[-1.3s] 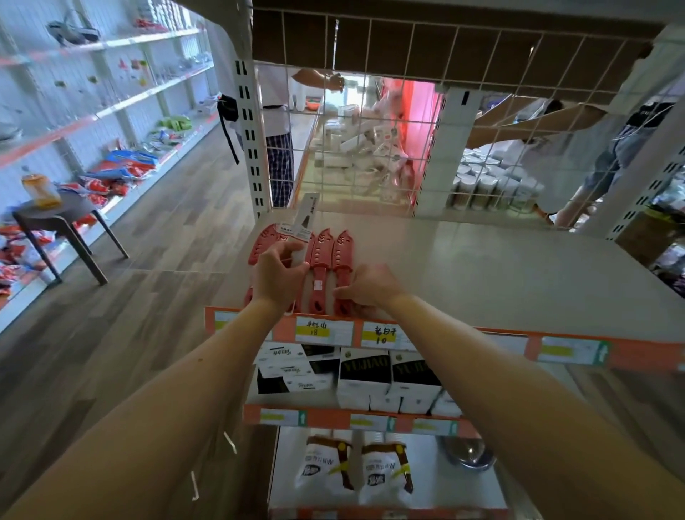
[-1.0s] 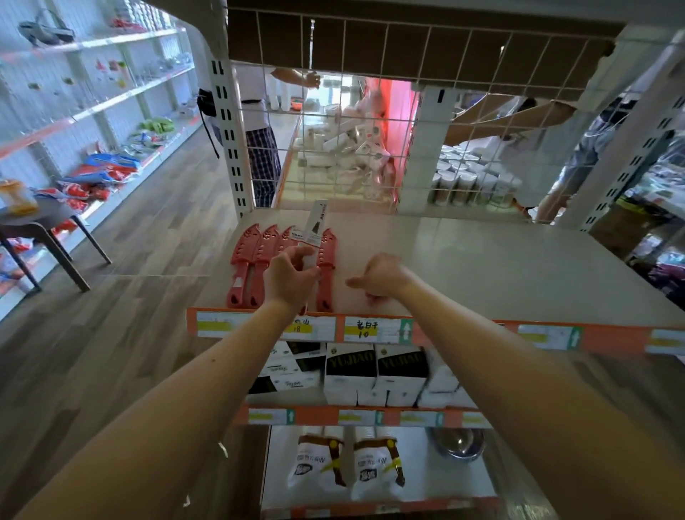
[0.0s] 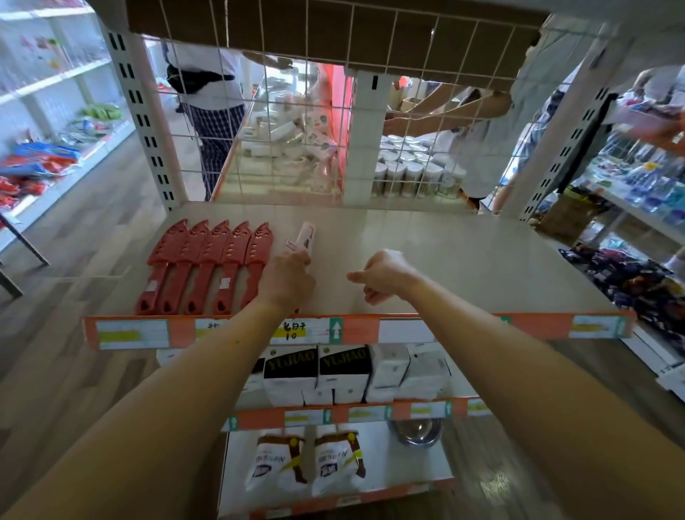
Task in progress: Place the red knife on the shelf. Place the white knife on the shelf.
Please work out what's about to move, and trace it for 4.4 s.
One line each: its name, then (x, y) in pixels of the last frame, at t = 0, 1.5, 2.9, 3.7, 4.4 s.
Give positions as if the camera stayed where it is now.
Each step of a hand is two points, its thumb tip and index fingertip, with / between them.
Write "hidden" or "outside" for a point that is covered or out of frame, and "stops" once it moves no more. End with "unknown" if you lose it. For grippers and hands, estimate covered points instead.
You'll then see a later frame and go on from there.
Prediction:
left hand: (305, 272)/(307, 254) (178, 417)/(175, 370) outside outside outside
right hand: (345, 272)/(361, 283) (264, 419)/(275, 388) outside outside outside

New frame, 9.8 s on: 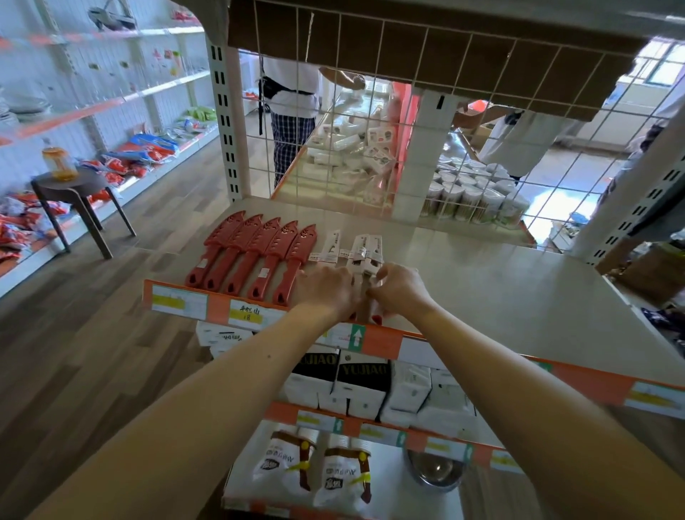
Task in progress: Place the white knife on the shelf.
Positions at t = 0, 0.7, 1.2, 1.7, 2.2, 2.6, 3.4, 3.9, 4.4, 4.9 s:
left hand: (368, 279)/(343, 292) (364, 283)/(344, 282) (366, 284)/(352, 286) (346, 277)/(337, 279) (344, 276)/(336, 284) (347, 281)/(342, 289) (351, 291)/(351, 283) (347, 292)/(356, 276) (338, 295)/(347, 278) (337, 291)/(342, 274)

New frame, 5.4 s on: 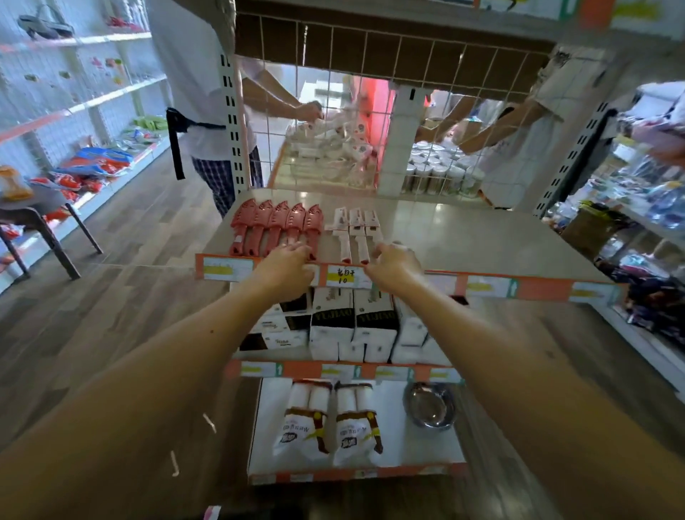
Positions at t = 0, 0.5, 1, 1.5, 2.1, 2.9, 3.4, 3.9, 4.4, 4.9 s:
white knife with tag: hidden outside outside outside outside outside outside (202, 480) (190, 401) (323, 254)
white knife with tag: hidden outside outside outside outside outside outside (246, 490) (287, 399) (414, 274)
left hand: (312, 265)/(310, 241) (239, 430)/(248, 394) outside outside outside outside outside (204, 500)/(204, 494) (197, 423)/(183, 424) (325, 273)/(317, 275)
right hand: (369, 262)/(371, 253) (304, 434)/(317, 411) outside outside outside outside outside outside/(257, 517) (283, 437)/(299, 464) (406, 300)/(423, 307)

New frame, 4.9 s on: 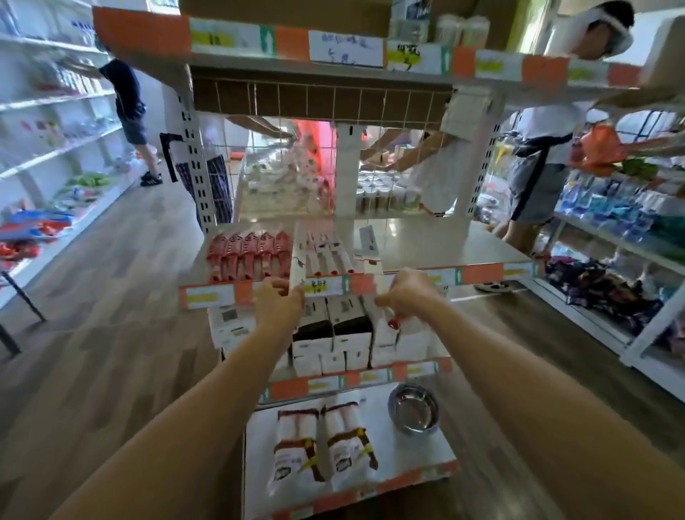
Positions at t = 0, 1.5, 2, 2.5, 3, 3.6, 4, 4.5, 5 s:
white knife with tag: (298, 268) (349, 248) stops
white knife with tag: (376, 273) (397, 236) (396, 239) (378, 240) (370, 248) stops
left hand: (301, 284)/(294, 287) (361, 265)/(352, 257) (365, 263)/(358, 258) (367, 255)/(354, 249) (359, 254)/(350, 246) (356, 259)/(345, 249) (358, 264)/(349, 253) (353, 263)/(347, 250) (301, 282)/(296, 264)
right hand: (372, 297)/(387, 300) (403, 253)/(410, 253) (401, 255)/(407, 256) (385, 253)/(394, 255) (372, 257)/(384, 257) (372, 261)/(385, 258) (369, 261)/(381, 259) (366, 251)/(383, 257) (344, 263)/(345, 259)

